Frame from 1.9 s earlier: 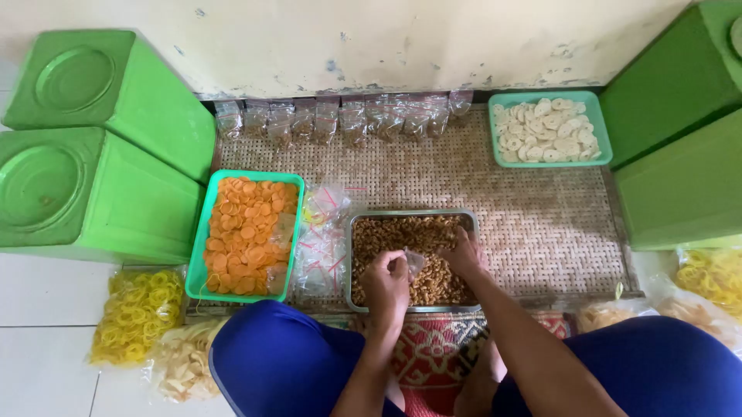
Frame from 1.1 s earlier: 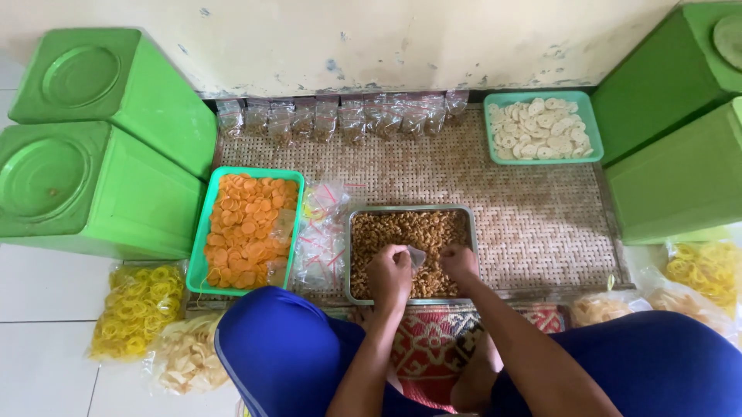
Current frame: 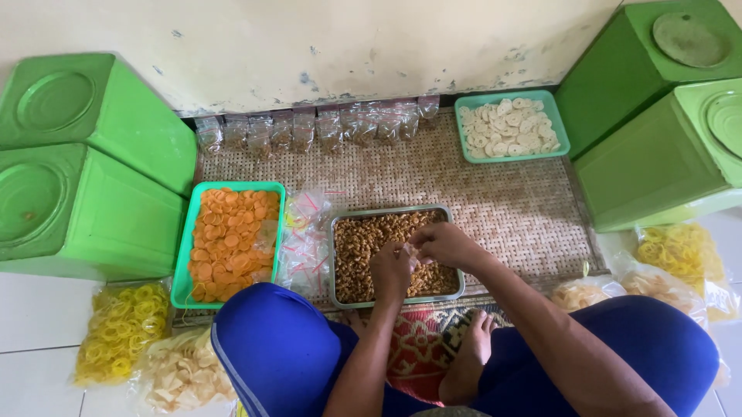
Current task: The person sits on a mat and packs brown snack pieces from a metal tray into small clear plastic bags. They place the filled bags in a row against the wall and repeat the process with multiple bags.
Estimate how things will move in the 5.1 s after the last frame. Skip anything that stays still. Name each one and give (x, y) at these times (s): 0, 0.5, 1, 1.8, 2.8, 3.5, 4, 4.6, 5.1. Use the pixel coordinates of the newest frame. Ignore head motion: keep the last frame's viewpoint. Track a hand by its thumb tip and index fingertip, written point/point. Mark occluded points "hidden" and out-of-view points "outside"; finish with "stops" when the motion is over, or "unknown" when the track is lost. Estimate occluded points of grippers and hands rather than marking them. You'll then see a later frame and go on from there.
right hand: (419, 250)/(412, 242) (415, 257)/(408, 250) (440, 256)/(433, 247) (425, 239)/(425, 229) (414, 248)/(421, 243) (404, 272)/(407, 271) (423, 243)/(426, 237) (418, 251)/(413, 246) (417, 249)/(411, 247)

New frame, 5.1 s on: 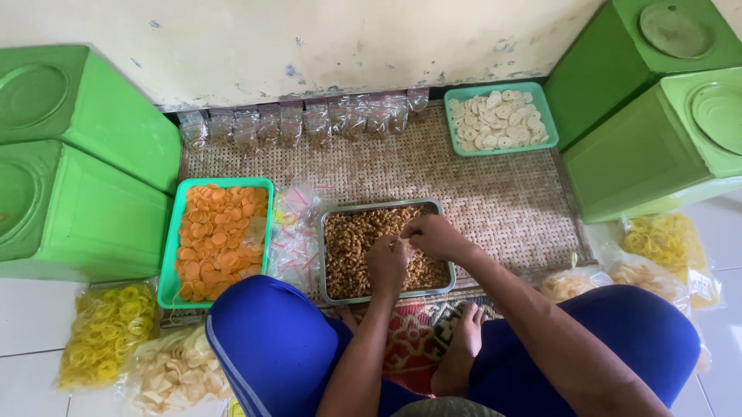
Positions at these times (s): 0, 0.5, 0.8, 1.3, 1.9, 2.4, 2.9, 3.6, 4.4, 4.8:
right hand: (409, 244)/(403, 242) (410, 243)/(403, 245) (411, 239)/(405, 239) (408, 233)/(401, 237) (405, 267)/(422, 254) (398, 268)/(400, 272) (421, 235)/(422, 227) (407, 246)/(401, 241) (405, 251)/(400, 249) (401, 248)/(395, 247)

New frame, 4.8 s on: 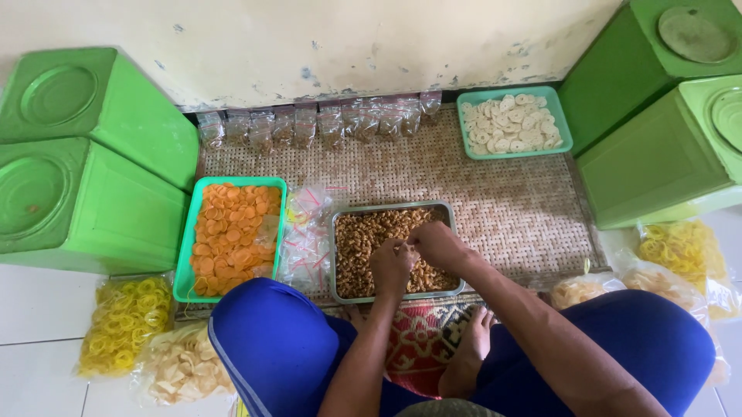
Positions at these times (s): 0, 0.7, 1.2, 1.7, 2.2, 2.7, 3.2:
small clear plastic bag: (409, 250) (409, 249) (401, 238) (408, 234) (406, 235) (411, 237) (412, 238)
left hand: (406, 248)/(408, 244) (404, 246)/(402, 237) (395, 222)/(360, 218) (403, 235)/(404, 239) (395, 234)/(397, 236) (403, 235)/(403, 241) (407, 237)/(404, 234)
right hand: (411, 249)/(405, 249) (420, 260)/(417, 247) (418, 235)/(410, 227) (414, 219)/(413, 222) (414, 224)/(413, 222) (414, 220)/(416, 224) (412, 219)/(412, 212)

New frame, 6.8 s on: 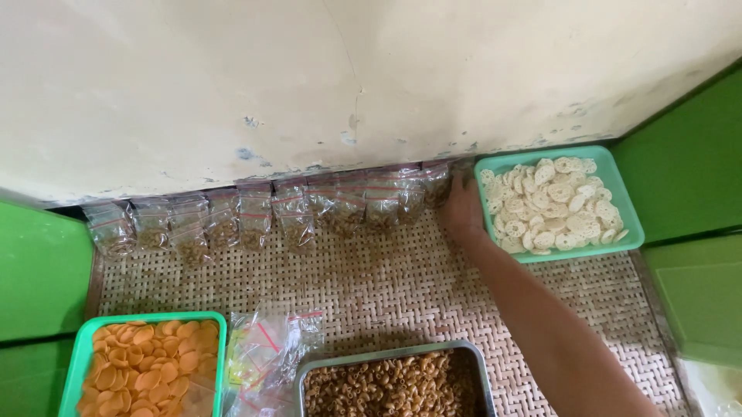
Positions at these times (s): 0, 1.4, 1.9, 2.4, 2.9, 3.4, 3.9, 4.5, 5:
clear plastic packet with yellow label: (261, 351) (261, 351) (261, 351) (261, 351) (261, 351) (270, 338) (279, 331) (266, 354) (257, 363)
right hand: (445, 202)/(457, 170) (430, 207)/(433, 215) (450, 265)/(444, 271) outside/(458, 403) outside outside outside stops

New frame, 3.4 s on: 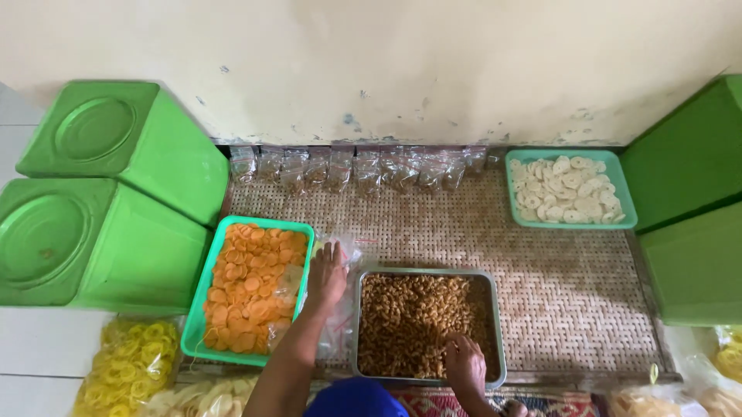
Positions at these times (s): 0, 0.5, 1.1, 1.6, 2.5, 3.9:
small clear plastic bag: hidden hidden hidden hidden (318, 284) (421, 389)
clear plastic packet with yellow label: (337, 247) (340, 252) (332, 259) stops
left hand: (346, 267)/(336, 240) (334, 258)/(335, 252) (343, 282)/(328, 258) (325, 288)/(320, 272) (319, 280)/(323, 281) (417, 379)/(416, 378)
right hand: (452, 343)/(446, 338) (450, 340)/(447, 332) (449, 340)/(446, 331) (449, 339)/(448, 332) (454, 338)/(449, 329) (432, 379)/(424, 354)

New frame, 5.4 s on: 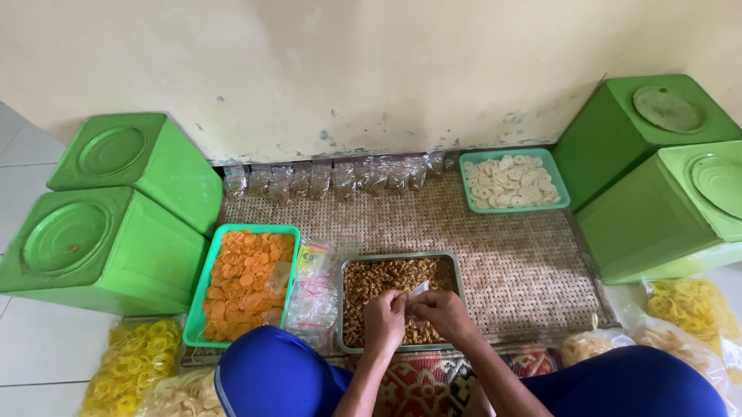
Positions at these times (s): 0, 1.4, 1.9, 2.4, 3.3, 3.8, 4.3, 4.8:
small clear plastic bag: (415, 294) (413, 302) (415, 311) (416, 312) (397, 294) (397, 289) (404, 294) (408, 296)
left hand: (406, 295)/(409, 296) (412, 300)/(411, 297) (405, 309)/(412, 304) (412, 315)/(411, 310) (392, 294)/(392, 288) (393, 291)/(397, 290) (401, 299)/(409, 294) (410, 298)/(414, 302)
right hand: (411, 308)/(408, 310) (422, 298)/(422, 299) (425, 306)/(417, 312) (423, 300)/(419, 302) (401, 314)/(412, 301) (419, 312)/(419, 310) (432, 284)/(430, 278) (417, 297)/(411, 291)

